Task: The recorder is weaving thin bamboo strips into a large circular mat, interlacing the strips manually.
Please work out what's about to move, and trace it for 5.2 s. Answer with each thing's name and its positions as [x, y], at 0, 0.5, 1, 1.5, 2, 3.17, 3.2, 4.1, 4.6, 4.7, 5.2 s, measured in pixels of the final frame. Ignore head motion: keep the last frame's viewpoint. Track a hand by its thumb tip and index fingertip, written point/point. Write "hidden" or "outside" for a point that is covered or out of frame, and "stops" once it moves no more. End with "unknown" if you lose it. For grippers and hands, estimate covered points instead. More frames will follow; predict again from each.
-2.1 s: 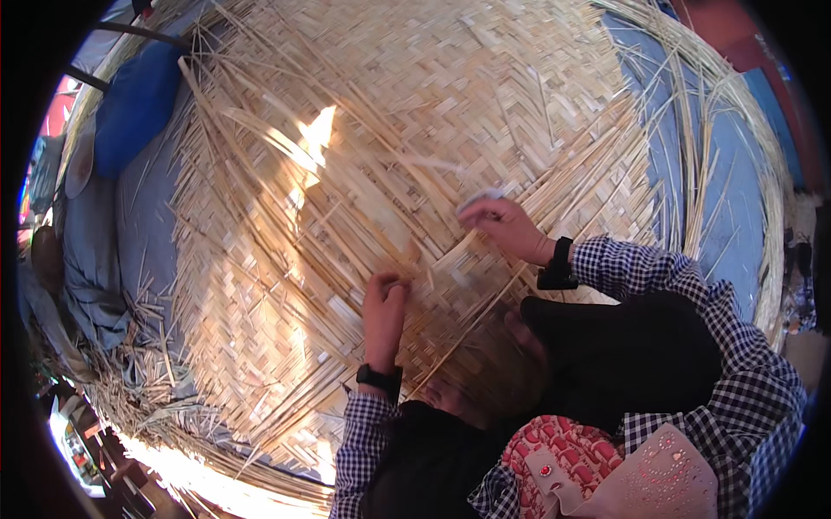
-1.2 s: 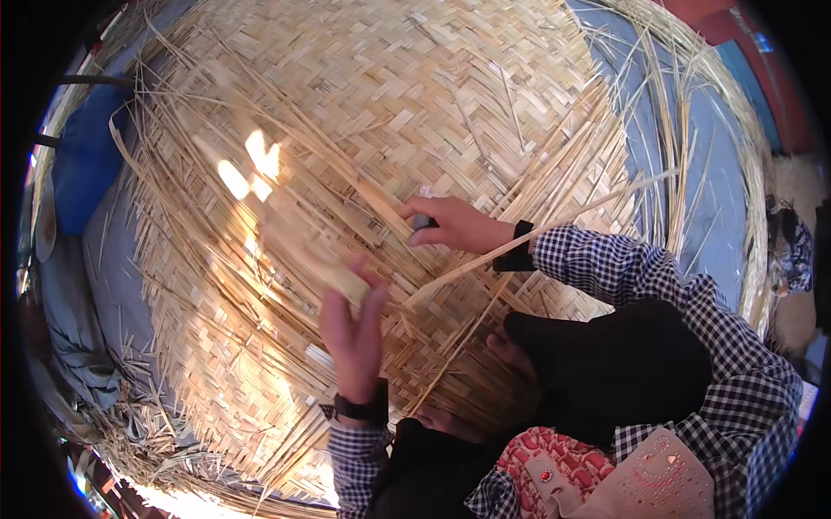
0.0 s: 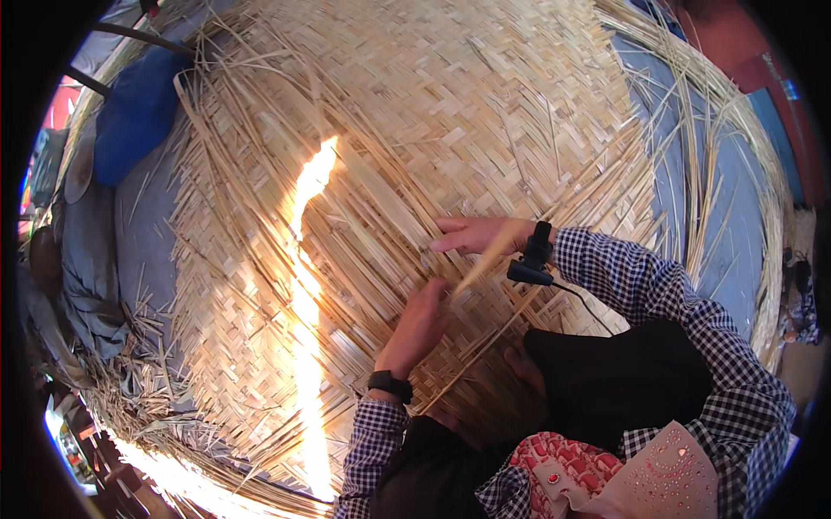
left hand: [449, 307]/[449, 291] [439, 292]/[433, 292] [443, 299]/[441, 280] [462, 274]/[470, 274] [461, 273]/[471, 276] [356, 322]/[360, 317] [346, 322]/[350, 317] [446, 362]/[433, 333] [369, 320]/[352, 297] [359, 321]/[341, 297] [290, 336]/[273, 312]
right hand: [431, 246]/[423, 247] [440, 264]/[431, 262] [509, 245]/[501, 237] [469, 240]/[459, 224] [461, 238]/[455, 226] [488, 258]/[480, 247] [481, 265]/[472, 253] [428, 276]/[419, 249] [661, 286]/[661, 272] [685, 303]/[688, 296] [683, 302]/[683, 301]

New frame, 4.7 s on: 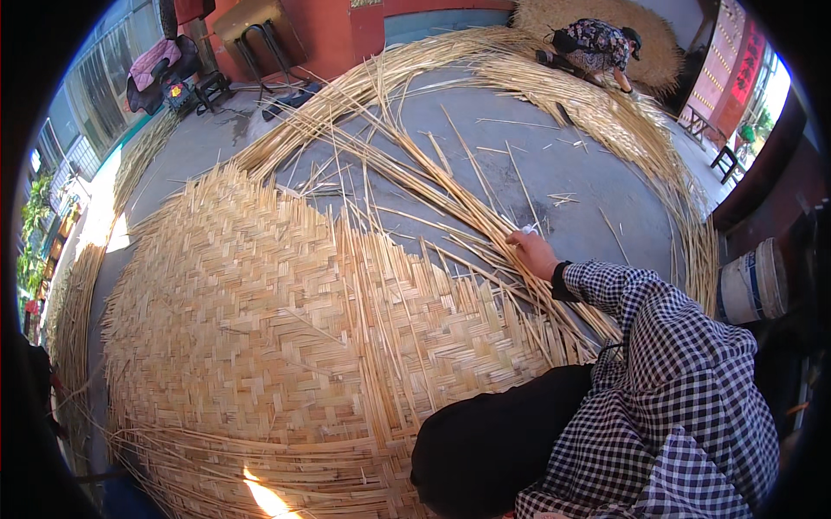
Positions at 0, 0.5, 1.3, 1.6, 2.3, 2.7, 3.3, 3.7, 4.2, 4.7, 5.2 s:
long thin bamboo strip: hidden [498, 234] outside outside [384, 506] [364, 516] [318, 485] [381, 442] [381, 442] [375, 503] [364, 390]
left hand: outside outside outside outside outside outside outside [338, 483]/[334, 475] [298, 504]/[300, 482] outside outside
right hand: [514, 250]/[508, 243] [515, 246]/[515, 243] [311, 334]/[298, 346] [375, 489]/[364, 495] [377, 489]/[375, 484] [378, 481]/[372, 478] [317, 414]/[313, 410] [329, 427]/[323, 424] [316, 441]/[307, 441] [344, 426]/[341, 425] [365, 426]/[362, 423]

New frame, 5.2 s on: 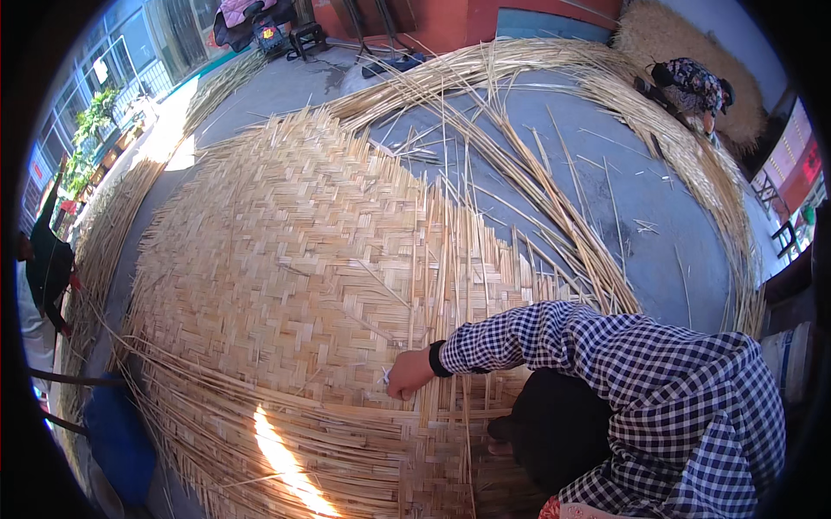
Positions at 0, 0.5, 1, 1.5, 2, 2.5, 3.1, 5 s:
long thin bamboo strip: [418, 363] [409, 449] [419, 506] hidden hidden hidden hidden hidden
left hand: outside [399, 512]/[395, 508] outside [357, 478]/[353, 467] [389, 485]/[376, 478] outside [364, 514]/[356, 507] outside
right hand: [408, 400]/[404, 397] [411, 401]/[407, 394] [403, 473]/[388, 474] [416, 475]/[409, 473] [395, 471]/[388, 466] [409, 474]/[397, 474] [398, 469]/[396, 471] outside

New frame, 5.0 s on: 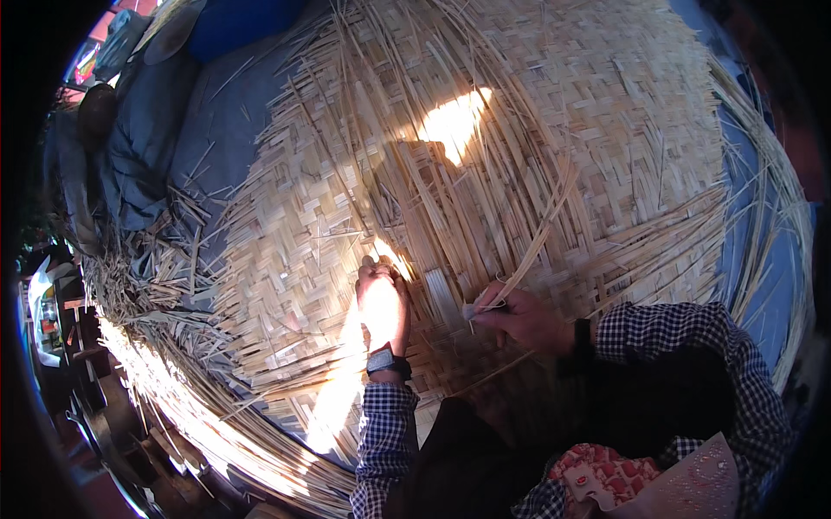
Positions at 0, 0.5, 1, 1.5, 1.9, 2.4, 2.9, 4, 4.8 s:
left hand: [391, 274]/[386, 264] [407, 274]/[396, 275] [417, 295]/[416, 286] [411, 337]/[400, 316] [366, 316]/[363, 314] [229, 415]/[240, 410] [379, 290]/[381, 283] [475, 329]/[452, 295] [423, 309]/[419, 288]
right hand: [482, 316]/[478, 311] [478, 322]/[473, 313] [449, 301]/[447, 291] [443, 288]/[435, 284] [481, 319]/[453, 302] [484, 313]/[457, 297] [405, 212]/[402, 205] [562, 350]/[546, 329] [692, 369]/[692, 373]

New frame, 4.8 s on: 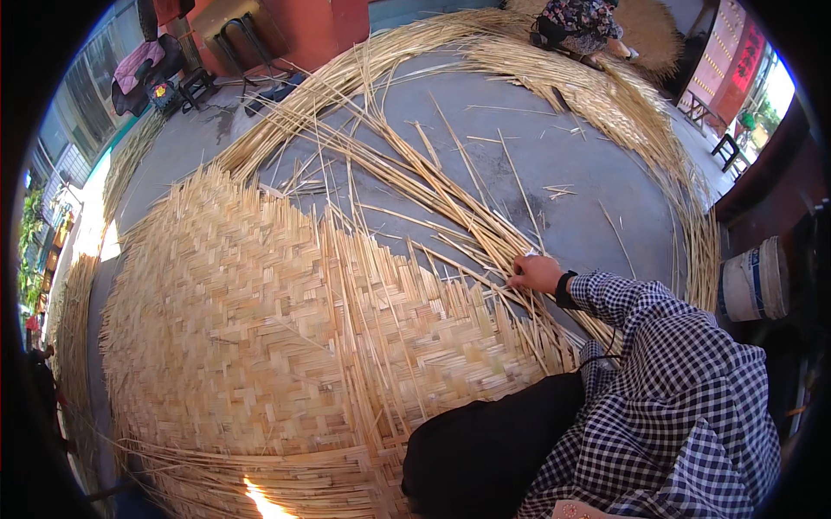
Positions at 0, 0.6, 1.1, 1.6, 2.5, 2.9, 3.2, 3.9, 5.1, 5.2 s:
long thin bamboo strip: [500, 253] [400, 147] outside outside outside outside outside outside outside outside
right hand: [514, 276]/[520, 270] [425, 212]/[409, 204] outside outside outside outside outside outside [336, 509]/[335, 500] [332, 503]/[332, 494]

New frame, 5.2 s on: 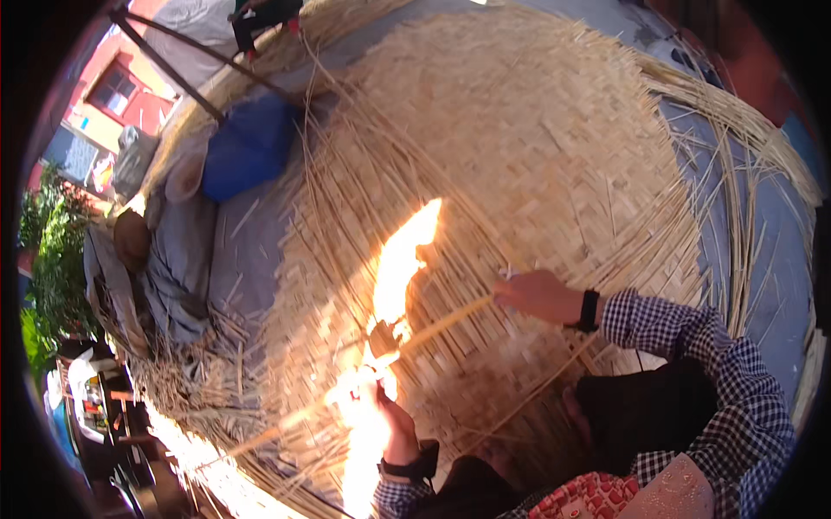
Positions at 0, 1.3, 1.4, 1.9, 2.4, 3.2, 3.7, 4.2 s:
small knife: hidden [369, 365] [368, 368] hidden hidden hidden hidden [441, 366]
left hand: [360, 380]/[359, 372] [401, 376]/[398, 370] [400, 375]/[396, 367] [386, 357]/[399, 357] [336, 381]/[323, 377] [392, 381]/[394, 378] [387, 404]/[384, 400] [439, 350]/[441, 351]
right hand: [499, 306]/[505, 301] [435, 333]/[431, 321] [432, 334]/[424, 321] [446, 359]/[438, 336] [458, 349]/[456, 348] [475, 350]/[482, 348] [482, 360]/[484, 349] [458, 332]/[445, 321]

